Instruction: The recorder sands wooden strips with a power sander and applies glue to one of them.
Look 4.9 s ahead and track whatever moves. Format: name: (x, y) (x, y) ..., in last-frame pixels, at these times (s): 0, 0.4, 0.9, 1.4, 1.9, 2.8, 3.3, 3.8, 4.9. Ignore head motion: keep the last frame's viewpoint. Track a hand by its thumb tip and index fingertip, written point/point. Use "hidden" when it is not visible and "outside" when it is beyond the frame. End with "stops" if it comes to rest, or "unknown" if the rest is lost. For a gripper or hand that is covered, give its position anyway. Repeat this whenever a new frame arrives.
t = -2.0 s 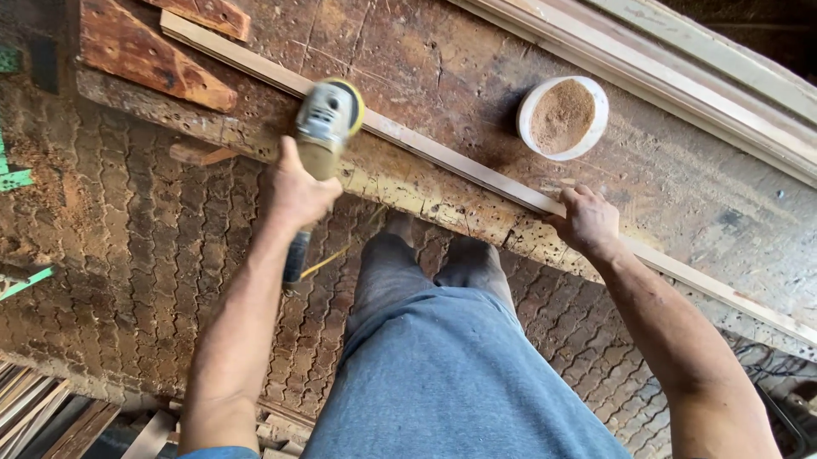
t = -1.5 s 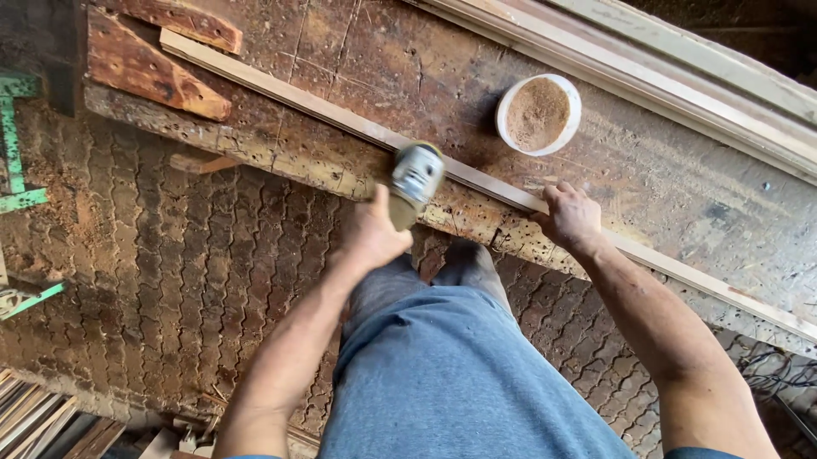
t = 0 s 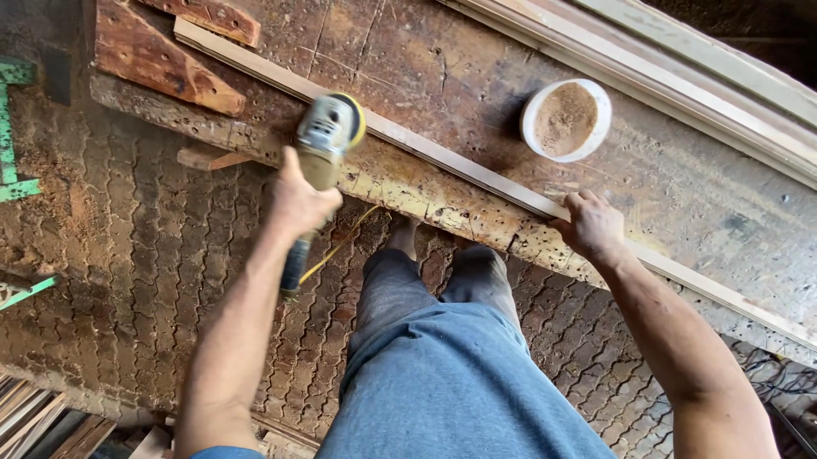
olive and silver power sander with yellow disc: (318, 166) (475, 230) (253, 127) (421, 203) (398, 214) (623, 295) (477, 242) (391, 219) (568, 255)
left hand: (327, 199)/(286, 145) (459, 252)/(453, 205) (272, 157)/(236, 107) (422, 229)/(398, 180) (423, 238)/(381, 203) (622, 323)/(600, 278) (498, 263)/(456, 226) (415, 234)/(376, 201) (579, 283)/(548, 240)
right hand: (547, 225)/(570, 206) (547, 220)/(568, 201) (545, 223)/(566, 208) (539, 215)/(555, 186) (708, 272)/(722, 258) (689, 268)/(704, 254) (680, 260)/(694, 245) (734, 294)/(746, 275) (685, 251)/(706, 242)

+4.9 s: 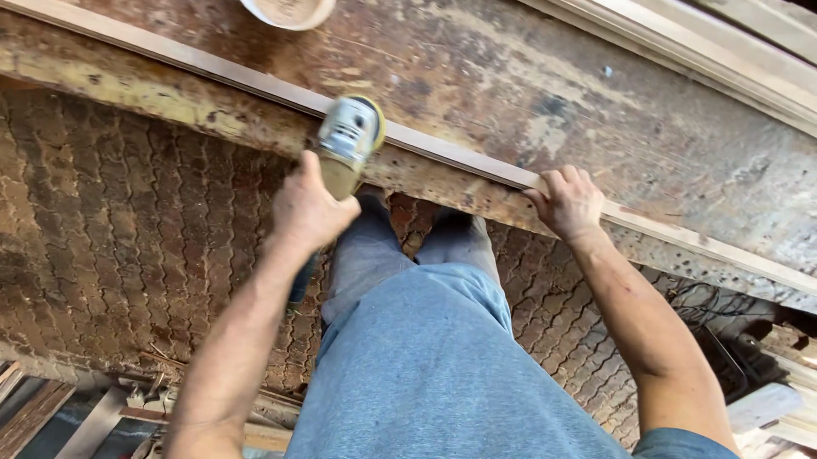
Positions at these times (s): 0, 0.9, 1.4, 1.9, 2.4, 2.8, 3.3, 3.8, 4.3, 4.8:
olive and silver power sander with yellow disc: (337, 176) (282, 215) (218, 163) (171, 120) (469, 212) (429, 193) (223, 125) (492, 230) (448, 228) (503, 238)
left hand: (348, 204)/(316, 160) (304, 228)/(271, 206) (238, 185)/(206, 153) (197, 141)/(151, 102) (462, 240)/(447, 195) (426, 217)/(406, 176) (253, 149)/(209, 104) (498, 257)/(469, 210) (467, 252)/(432, 215) (515, 263)/(484, 229)
right hand: (527, 192)/(549, 183) (512, 199)/(529, 181) (484, 191)/(497, 163) (605, 233)/(624, 221) (592, 229)/(615, 216) (589, 224)/(609, 211) (604, 218)/(623, 203) (592, 220)/(616, 205) (688, 244)/(707, 220) (696, 254)/(715, 240)

